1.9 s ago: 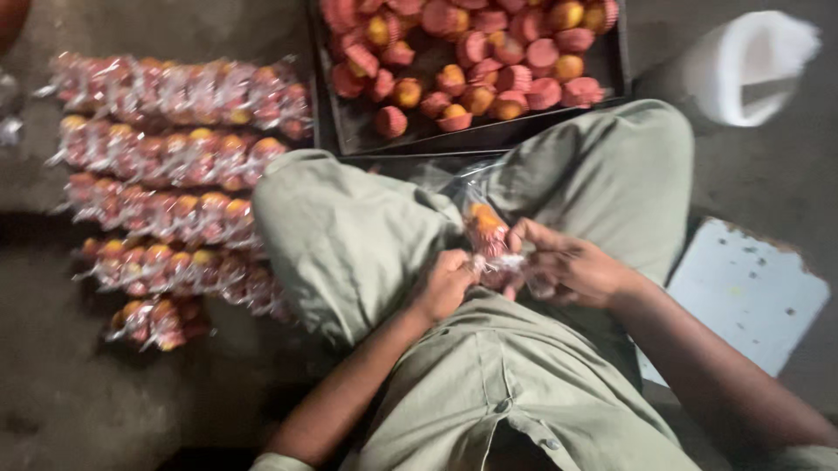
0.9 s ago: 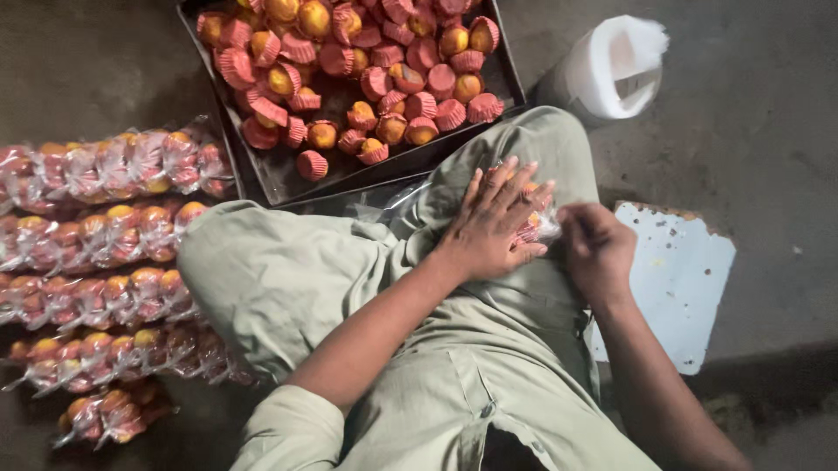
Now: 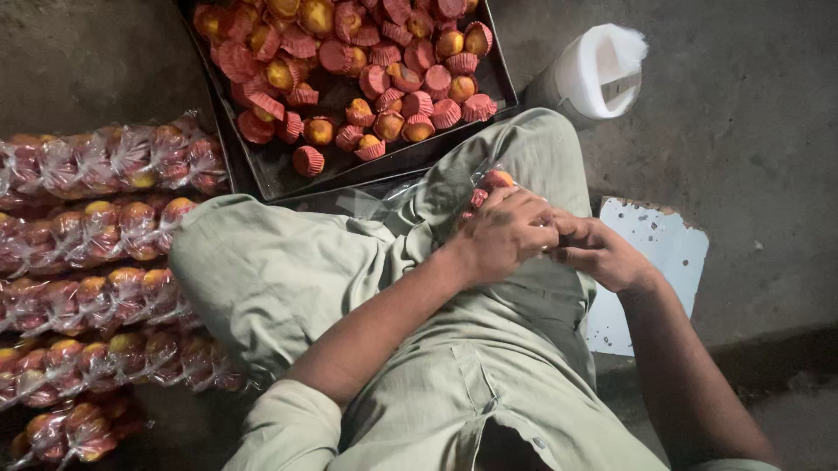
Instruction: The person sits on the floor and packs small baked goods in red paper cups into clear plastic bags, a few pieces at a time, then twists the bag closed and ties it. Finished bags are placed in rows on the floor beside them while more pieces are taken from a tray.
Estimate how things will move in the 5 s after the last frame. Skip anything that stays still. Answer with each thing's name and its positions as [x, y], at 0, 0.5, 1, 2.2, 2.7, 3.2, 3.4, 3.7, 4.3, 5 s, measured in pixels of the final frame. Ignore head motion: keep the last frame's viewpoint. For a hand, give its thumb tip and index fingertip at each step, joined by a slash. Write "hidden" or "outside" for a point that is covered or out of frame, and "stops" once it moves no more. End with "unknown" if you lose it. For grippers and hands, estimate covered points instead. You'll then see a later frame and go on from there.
clear plastic bag of cupcakes: [491, 196] [484, 201] [454, 213] [94, 417] [123, 424] stops
clear plastic bag of cupcakes: [380, 203] [380, 203] [380, 203] [380, 203] [379, 186] [357, 165] [384, 191] [363, 180] [407, 167] [401, 173]
left hand: [541, 248]/[548, 242] [554, 234]/[557, 226] [410, 185]/[427, 185] [116, 402]/[57, 430] [361, 194]/[359, 162] [345, 171]/[343, 164] [375, 193]/[372, 176] [313, 149]/[334, 173] [389, 191]/[373, 149] [334, 149]/[334, 174]
right hand: [558, 259]/[543, 251] [557, 251]/[544, 233] [512, 207]/[507, 163] [420, 251]/[418, 235] [399, 199]/[395, 190] [407, 158]/[405, 169] [387, 188]/[394, 194] [408, 174]/[407, 175] [438, 156]/[446, 173] [463, 150]/[469, 136]

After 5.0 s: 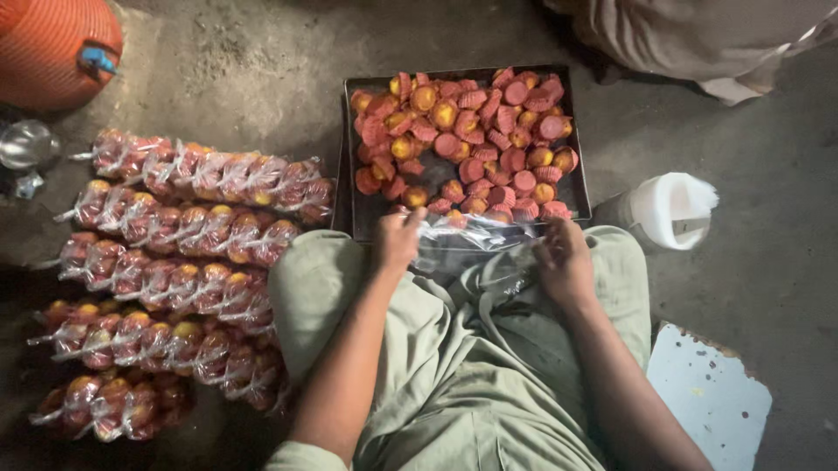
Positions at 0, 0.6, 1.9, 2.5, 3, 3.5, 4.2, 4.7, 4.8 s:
clear plastic bag of cupcakes: [474, 249] [470, 262] [372, 151] [376, 156] [434, 188] [450, 194] [457, 204] [472, 248] [476, 253]
handful of cupcakes in red paper cups: hidden hidden [510, 165] [517, 191] [476, 236] [477, 239] [496, 239] [499, 255] [498, 246]
left hand: [421, 215]/[415, 235] [450, 247]/[453, 253] [415, 205]/[392, 165] [422, 205]/[419, 172] [457, 238]/[462, 218] [461, 227]/[469, 222] [444, 219]/[451, 215] [464, 245]/[479, 232] [472, 258]/[488, 233]
right hand: [537, 243]/[545, 232] [491, 269]/[493, 248] [500, 175]/[517, 144] [505, 198]/[521, 184] [468, 251]/[487, 219] [474, 252]/[492, 224] [478, 258]/[512, 223] [497, 277]/[484, 257] [495, 271]/[504, 232]

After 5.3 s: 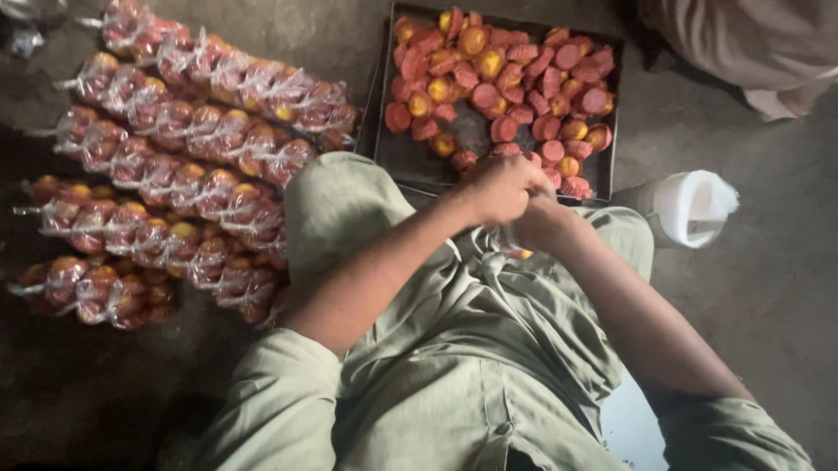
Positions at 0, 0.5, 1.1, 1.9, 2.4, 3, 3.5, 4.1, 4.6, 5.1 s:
clear plastic bag of cupcakes: [513, 241] [494, 200] [419, 98] [408, 91] [414, 100] [472, 159] [510, 181] [575, 266] [594, 279] [477, 290]
handful of cupcakes in red paper cups: [521, 249] [485, 198] [421, 108] [408, 102] [415, 108] [470, 167] hidden hidden hidden hidden
handful of cupcakes in red paper cups: hidden hidden [528, 182] [514, 118] [479, 99] [527, 167] hidden hidden hidden hidden
left hand: [528, 199]/[551, 199] [485, 196]/[491, 197] [391, 111]/[407, 83] [375, 107]/[389, 79] [391, 112]/[404, 84] [447, 154]/[473, 133] [559, 216]/[578, 207] [655, 343]/[662, 338] [594, 278]/[604, 264] [458, 308]/[460, 319]
right hand: [508, 230]/[495, 220] [483, 237]/[477, 230] [518, 176]/[536, 169] [499, 128]/[524, 109] [472, 110]/[476, 83] [509, 194]/[543, 149] [523, 231]/[512, 220] [599, 337]/[603, 303] [612, 304]/[618, 295] [508, 321]/[486, 293]

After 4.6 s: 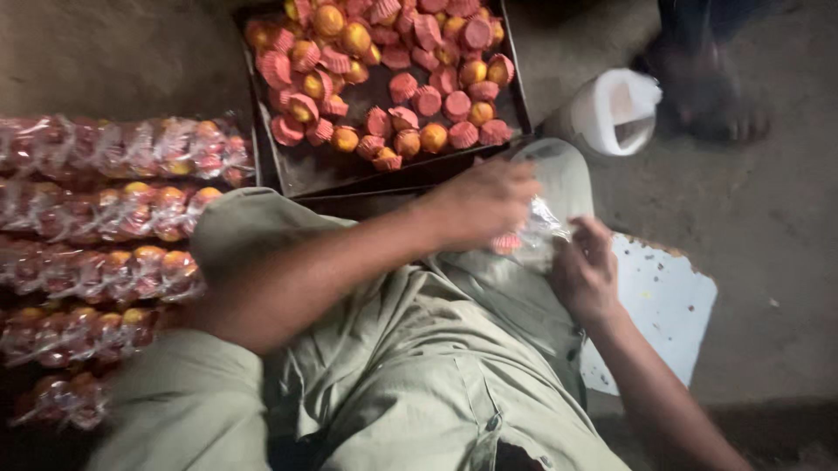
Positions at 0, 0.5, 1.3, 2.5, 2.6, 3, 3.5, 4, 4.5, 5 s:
clear plastic bag of cupcakes: [524, 232] [423, 279] [524, 217] [413, 273] [365, 288] [154, 403] [152, 395] stops
clear plastic bag of cupcakes: hidden hidden hidden hidden hidden hidden hidden hidden [652, 105] [376, 184]
left hand: [516, 234]/[521, 216] [417, 298]/[423, 307] [541, 252]/[551, 201] [377, 299]/[381, 305] [301, 308]/[314, 321] [106, 425]/[114, 425] [138, 313]/[86, 333] [318, 229]/[307, 215] [330, 220]/[321, 210] [323, 188]/[321, 177]
right hand: [556, 246]/[557, 236] [455, 301]/[427, 280] [560, 235]/[570, 213] [449, 260]/[433, 242] [412, 264]/[386, 245] [428, 251]/[416, 246] [437, 214]/[432, 206] [526, 127]/[525, 115] [630, 120]/[641, 144] [437, 211]/[448, 217]

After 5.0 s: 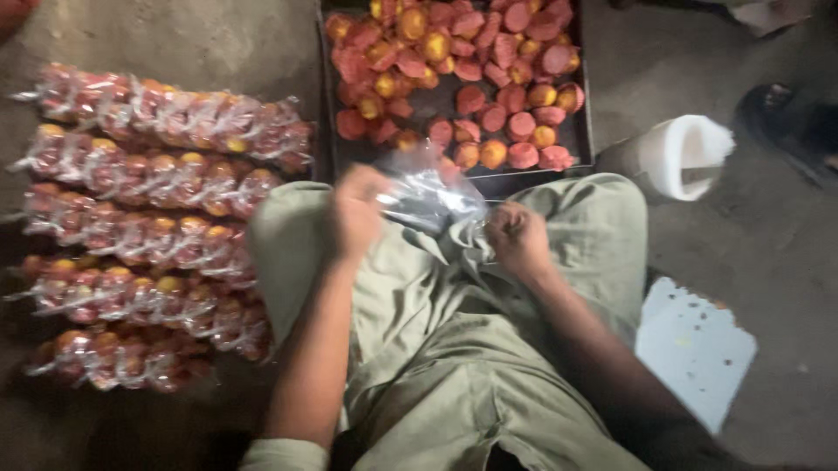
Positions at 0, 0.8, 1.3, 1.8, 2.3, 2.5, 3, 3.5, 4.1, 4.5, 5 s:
clear plastic bag of cupcakes: [429, 191] [403, 209] [465, 205] [461, 204] [442, 166] [420, 188] [444, 198] [453, 228] [331, 76] [456, 111] [451, 100]
handful of cupcakes in red paper cups: hidden hidden hidden hidden hidden hidden hidden hidden [475, 155] [454, 163] [496, 151]
left hand: [378, 187]/[380, 176] [396, 178]/[390, 183] [423, 207]/[430, 203] [397, 168]/[400, 184] [401, 172]/[401, 172] [453, 216]/[437, 220] [462, 221]/[423, 217] [438, 214]/[445, 199] [392, 136]/[382, 107] [435, 167]/[437, 137] [470, 160]/[474, 144]
right hand: [484, 226]/[494, 233] [440, 198]/[442, 190] [528, 171]/[524, 175] [521, 175]/[518, 183] [494, 198]/[499, 181] [436, 251]/[441, 252] [463, 223]/[471, 237] [479, 249]/[461, 225] [456, 156]/[478, 154] [445, 181]/[459, 147] [485, 163]/[521, 144]

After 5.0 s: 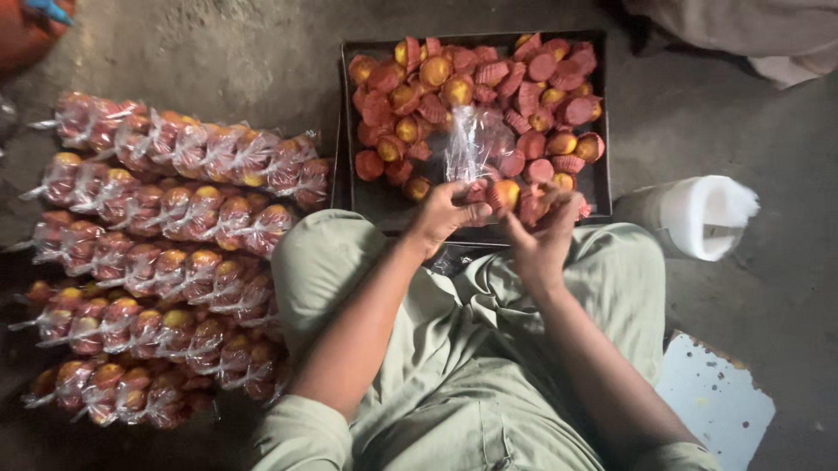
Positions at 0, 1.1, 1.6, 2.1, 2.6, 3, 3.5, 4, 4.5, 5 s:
clear plastic bag of cupcakes: [471, 147] [468, 211] [510, 270] [486, 246] [386, 141] [388, 142] [401, 148] [460, 188] [546, 273] [579, 305]
handful of cupcakes in red paper cups: [516, 200] [548, 241] [515, 249] [484, 256] [382, 144] [385, 144] [394, 151] hidden hidden hidden
handful of cupcakes in red paper cups: hidden hidden hidden hidden [532, 174] [528, 153] [494, 138] [478, 202] hidden hidden
left hand: [489, 207]/[493, 189] [443, 221]/[437, 226] [505, 253]/[532, 235] [474, 229]/[496, 216] [354, 153]/[362, 119] [357, 151]/[363, 117] [371, 156]/[378, 116] [444, 199]/[470, 168] [641, 326]/[674, 323] [664, 399]/[668, 385]
right hand: [505, 212]/[542, 197] [524, 257]/[575, 215] [503, 264]/[491, 245] [505, 258]/[491, 240] [521, 190]/[534, 178] [515, 174]/[534, 146] [486, 155]/[495, 135] [478, 234]/[481, 205] [564, 289]/[565, 280] [632, 412]/[619, 392]

